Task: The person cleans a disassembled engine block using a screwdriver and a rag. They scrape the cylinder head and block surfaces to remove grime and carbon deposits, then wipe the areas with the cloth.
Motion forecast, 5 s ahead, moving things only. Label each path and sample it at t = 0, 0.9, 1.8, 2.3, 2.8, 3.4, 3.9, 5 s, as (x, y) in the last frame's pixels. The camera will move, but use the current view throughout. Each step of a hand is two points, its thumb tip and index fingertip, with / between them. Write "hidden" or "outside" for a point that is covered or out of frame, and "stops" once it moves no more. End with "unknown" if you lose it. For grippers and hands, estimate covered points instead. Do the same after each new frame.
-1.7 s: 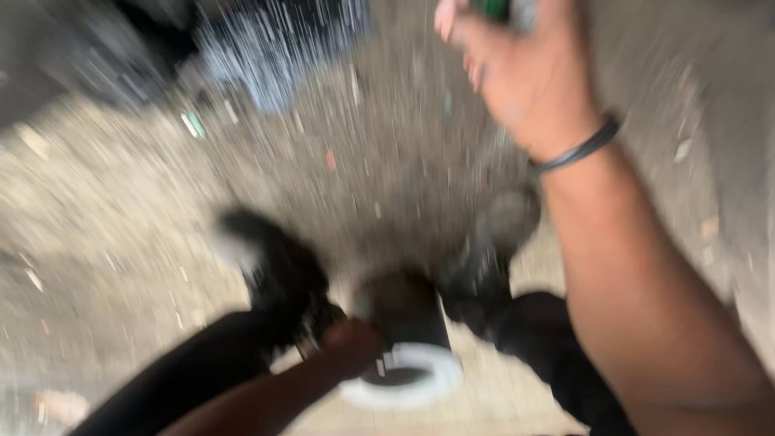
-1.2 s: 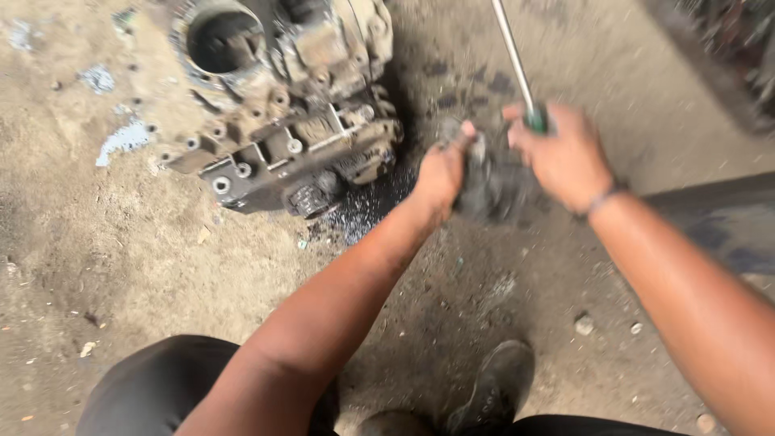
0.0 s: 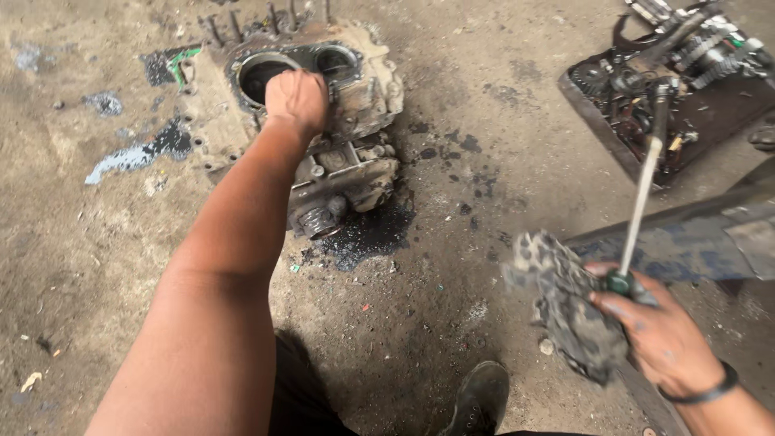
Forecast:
green-handled screwdriver: (633, 236) (589, 206) (585, 218) (587, 217) (600, 227) (629, 236) (556, 281) (485, 275)
dirty patterned rag: (569, 305) (550, 281) (536, 291) (531, 290) (542, 296) (589, 319) (548, 341) (489, 306)
metal engine cover with two round bores and studs: (297, 103) (322, 149) (304, 155) (304, 155) (300, 173) (504, 289) (446, 269) (428, 252)
left hand: (323, 99)/(309, 98) (337, 167)/(333, 173) (385, 184)/(390, 174) (402, 176)/(388, 181) (411, 112)/(391, 138) (479, 141)/(456, 179) (426, 181)/(417, 199) (405, 225)/(401, 226)
right hand: (603, 303)/(590, 280) (563, 271)/(554, 247) (561, 274)/(553, 251) (561, 275)/(554, 252) (572, 280)/(567, 258) (595, 294)/(594, 271) (551, 321)/(554, 307) (514, 296)/(521, 277)

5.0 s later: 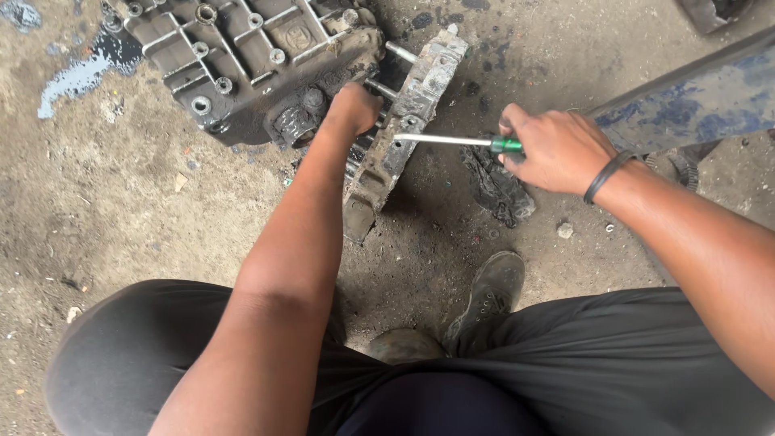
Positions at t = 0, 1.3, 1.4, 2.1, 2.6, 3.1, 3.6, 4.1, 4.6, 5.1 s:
green-handled screwdriver: (472, 142) (416, 81) (414, 73) (444, 61) (427, 84) (429, 83) (417, 110) (433, 93) (445, 84) (454, 56)
metal engine cover with two round bores and studs: (403, 131) (403, 146) (403, 143) (411, 135) (407, 149) (407, 138) (403, 150) (407, 141) (402, 149) (404, 135)
left hand: (373, 106)/(369, 109) (389, 102)/(383, 102) (389, 102)/(384, 103) (377, 99)/(384, 90) (381, 90)/(387, 98) (380, 89)/(387, 92) (381, 88)/(389, 97) (381, 84)/(390, 95) (377, 87)/(383, 97) (376, 81)/(379, 92)
right hand: (508, 160)/(515, 135) outside/(440, 36) outside/(436, 40) outside/(461, 39) (446, 12)/(438, 50) (429, 46)/(425, 81) (415, 58)/(407, 74) (437, 46)/(437, 76) outside/(464, 40) outside/(486, 18)

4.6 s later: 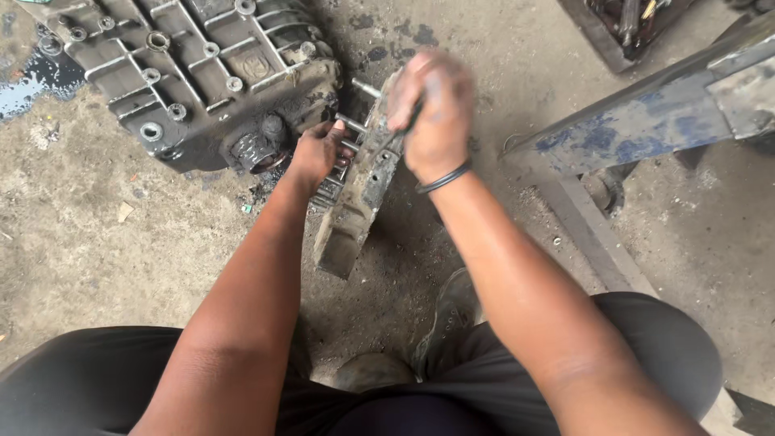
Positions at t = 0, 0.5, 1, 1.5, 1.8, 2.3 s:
green-handled screwdriver: (406, 125) (413, 99) (402, 120) (420, 112) (437, 129) (406, 141)
metal engine cover with two round bores and studs: (369, 179) (371, 166) stops
right hand: (432, 48)/(422, 85) (456, 14)/(441, 66) (458, 24)/(440, 73) (489, 37)/(463, 70) (507, 68)/(491, 91) (462, 41)/(446, 79)

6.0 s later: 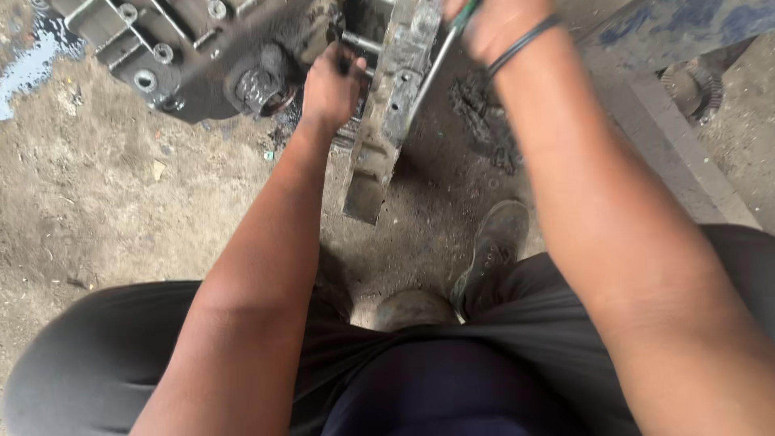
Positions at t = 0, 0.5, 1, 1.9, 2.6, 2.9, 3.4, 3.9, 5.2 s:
green-handled screwdriver: hidden hidden hidden (424, 94) (561, 104) (573, 124) (564, 129) (474, 139) (485, 185)
metal engine cover with two round bores and studs: (397, 94) (391, 106) (386, 109) (401, 117) (438, 119) (440, 102) (458, 103) (458, 107) (452, 126)
left hand: (360, 67)/(351, 70) (362, 70)/(351, 73) (360, 70)/(348, 71) (381, 69)/(369, 72) (473, 101)/(454, 103) (482, 90)/(470, 100) (463, 87)/(457, 88) (455, 156)/(449, 149) (468, 221)/(466, 178)

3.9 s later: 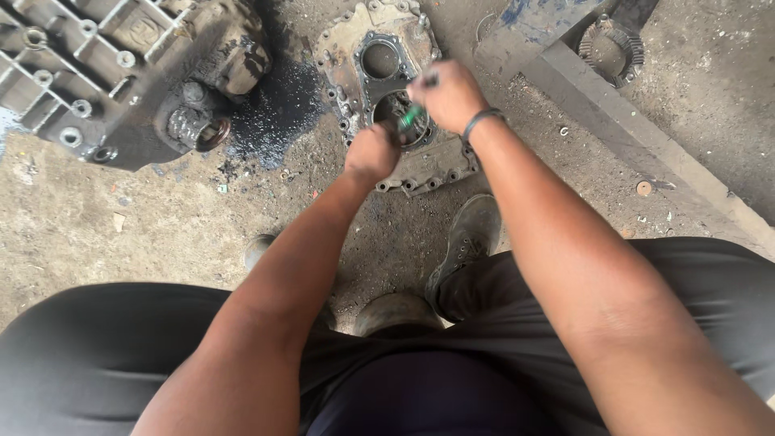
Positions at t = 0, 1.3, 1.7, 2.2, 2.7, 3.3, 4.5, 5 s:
green-handled screwdriver: (408, 120) (444, 168) (442, 171) (452, 175) (437, 174) (434, 174) (424, 181) (431, 181)
metal engine cover with two round bores and studs: (394, 97) (391, 117) stops
left hand: (401, 141)/(397, 138) (432, 203)/(424, 164) (435, 208)/(424, 166) (446, 213)/(431, 168) (436, 215)/(418, 167) (435, 211)/(414, 165) (417, 210)/(408, 173) (425, 209)/(410, 171)
right hand: (416, 89)/(418, 101) (444, 174)/(459, 166) (447, 173)/(462, 170) (447, 177)/(465, 175) (436, 177)/(454, 173) (434, 179)/(451, 170) (427, 183)/(447, 175) (429, 184)/(451, 176)

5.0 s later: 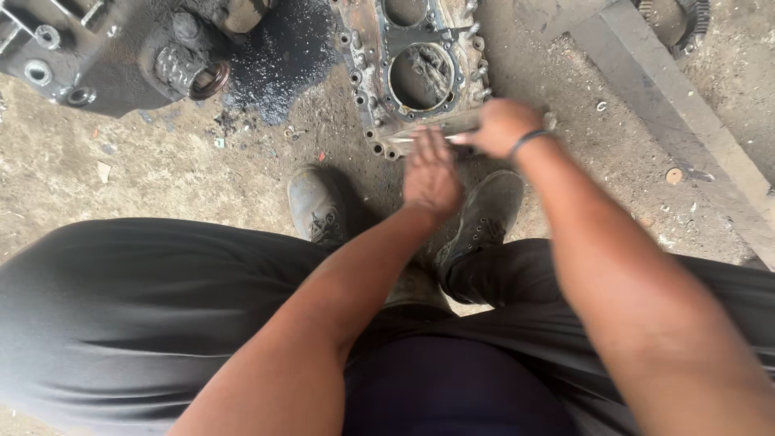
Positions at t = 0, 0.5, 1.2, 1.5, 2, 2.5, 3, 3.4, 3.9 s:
green-handled screwdriver: (454, 138) (486, 118) (475, 118) (460, 120) (447, 138) (436, 163) (437, 157) (411, 147) (398, 131)
left hand: (445, 174)/(429, 126) (474, 165)/(467, 108) (474, 165)/(453, 106) (453, 160)/(445, 105) (440, 162)/(424, 117) (425, 166)/(413, 125) (422, 166)/(407, 120) (411, 150)/(388, 110) (377, 127)/(350, 100)
right hand: (452, 142)/(478, 132) (493, 124)/(519, 113) (479, 121)/(507, 107) (464, 123)/(491, 113) (453, 142)/(476, 150) (431, 159)/(440, 173) (424, 148)/(437, 166) (410, 141)/(420, 130) (408, 149)/(404, 133)

